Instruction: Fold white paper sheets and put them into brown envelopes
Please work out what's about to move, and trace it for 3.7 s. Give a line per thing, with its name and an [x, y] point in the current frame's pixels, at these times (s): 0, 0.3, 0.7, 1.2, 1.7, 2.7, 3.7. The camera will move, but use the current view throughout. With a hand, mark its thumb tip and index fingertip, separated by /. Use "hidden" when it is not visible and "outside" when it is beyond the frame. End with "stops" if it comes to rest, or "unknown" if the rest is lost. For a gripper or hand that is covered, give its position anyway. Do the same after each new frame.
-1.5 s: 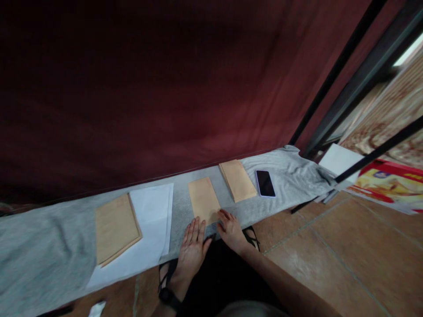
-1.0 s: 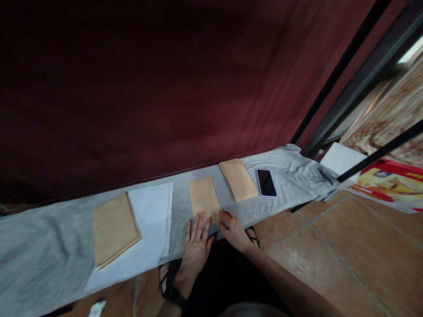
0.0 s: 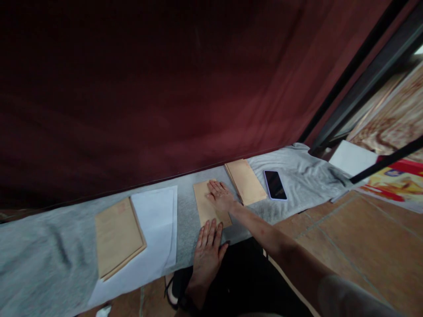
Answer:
left hand: [225, 244]/[222, 225] [225, 245]/[223, 226] [224, 245]/[224, 227] [225, 244]/[223, 226] [223, 243]/[223, 227] [221, 220]/[218, 206] [218, 224]/[216, 209]
right hand: [207, 198]/[206, 187] [199, 208]/[193, 201] [200, 194]/[198, 186] [210, 203]/[212, 190] [222, 223]/[217, 210] [231, 240]/[224, 226] [231, 238]/[224, 226]

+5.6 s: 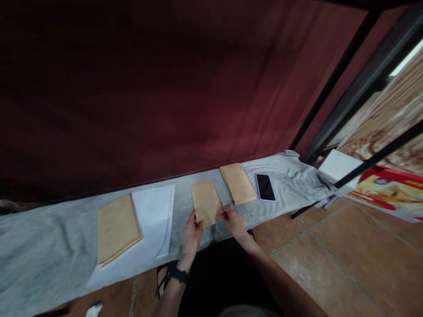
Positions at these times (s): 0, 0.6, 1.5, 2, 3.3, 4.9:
brown envelope: [207, 203] [207, 202] [207, 201] [206, 200] [206, 201] [234, 183]
left hand: [201, 222]/[198, 211] [204, 223]/[205, 212] [217, 210]/[217, 198] [216, 201]/[215, 190] [205, 227]/[200, 214] [214, 215]/[210, 212]

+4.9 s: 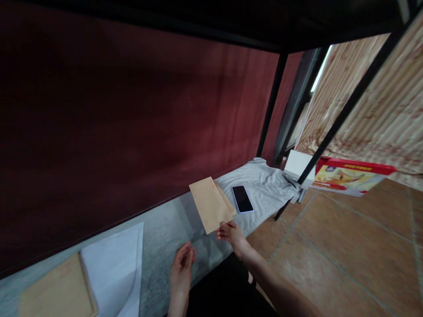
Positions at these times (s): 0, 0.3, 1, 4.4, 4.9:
white paper sheet: [109, 277] [109, 277] [109, 277] [155, 261] [163, 259]
stack of brown envelopes: [58, 298] [58, 298] [58, 298] outside outside
left hand: [193, 249]/[190, 245] [188, 261]/[186, 258] [188, 265]/[189, 261] outside outside/[73, 313]
right hand: [219, 222]/[220, 228] [222, 213]/[225, 218] [225, 211]/[224, 220] [200, 261]/[193, 264] [210, 258]/[203, 261]

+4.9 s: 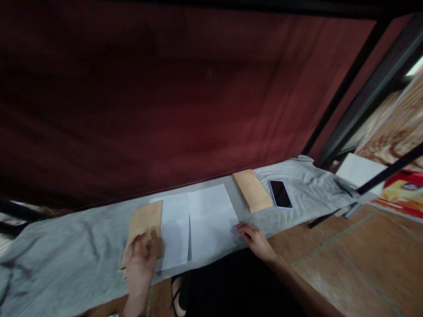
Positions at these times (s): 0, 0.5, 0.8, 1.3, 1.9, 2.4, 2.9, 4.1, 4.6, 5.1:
white paper sheet: [213, 220] [220, 220] [223, 220] [223, 219] [221, 222] [222, 220] [220, 216] [215, 209] stops
left hand: [154, 246]/[149, 236] [203, 260]/[216, 241] [206, 261]/[219, 241] [236, 226]/[234, 211] [210, 214]/[208, 204] [194, 259]/[209, 239] [204, 241]/[205, 243] [199, 215]/[196, 219] [200, 215]/[196, 218] [206, 213]/[203, 210]
right hand: [243, 235]/[237, 235] [255, 240]/[246, 235] [254, 239]/[241, 231] [249, 243]/[239, 230] [251, 244]/[239, 230] [251, 240]/[239, 234] [246, 224]/[242, 225] [234, 204]/[234, 201] [223, 211]/[222, 201] [222, 214]/[222, 202]

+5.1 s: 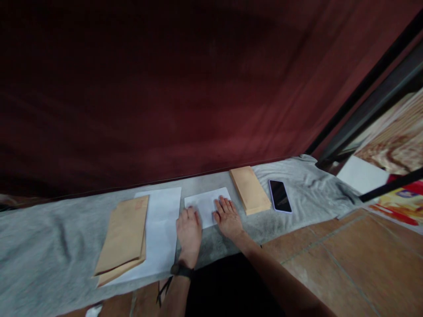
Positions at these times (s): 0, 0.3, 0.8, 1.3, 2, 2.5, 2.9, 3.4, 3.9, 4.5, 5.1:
left hand: [197, 214]/[194, 209] [214, 214]/[210, 202] [208, 218]/[207, 206] [210, 217]/[208, 204] [210, 214]/[210, 201] [210, 207]/[206, 195] [210, 209]/[206, 198] unknown
right hand: [215, 214]/[216, 201] [218, 214]/[216, 202] [207, 209]/[205, 200] [216, 207]/[216, 197] [216, 208]/[216, 196] [216, 208]/[216, 197] [216, 208]/[217, 196] [217, 207]/[217, 195] [208, 208]/[207, 199] [219, 206]/[221, 194] [219, 206]/[221, 194]

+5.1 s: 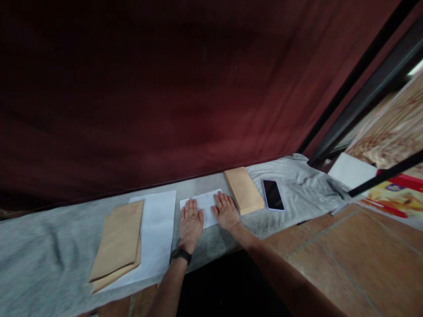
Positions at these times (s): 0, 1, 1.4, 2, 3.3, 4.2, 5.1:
white paper sheet: [204, 210] [205, 210] [203, 210] [202, 210] [202, 217] [208, 220] [206, 221]
left hand: [200, 213]/[195, 201] [198, 231]/[195, 217] [196, 230]/[188, 219] unknown
right hand: [214, 208]/[216, 196] [206, 220]/[206, 207] [218, 220]/[221, 206] [218, 220]/[221, 206] [213, 231]/[203, 224] [222, 233]/[215, 224] [219, 232]/[215, 222]

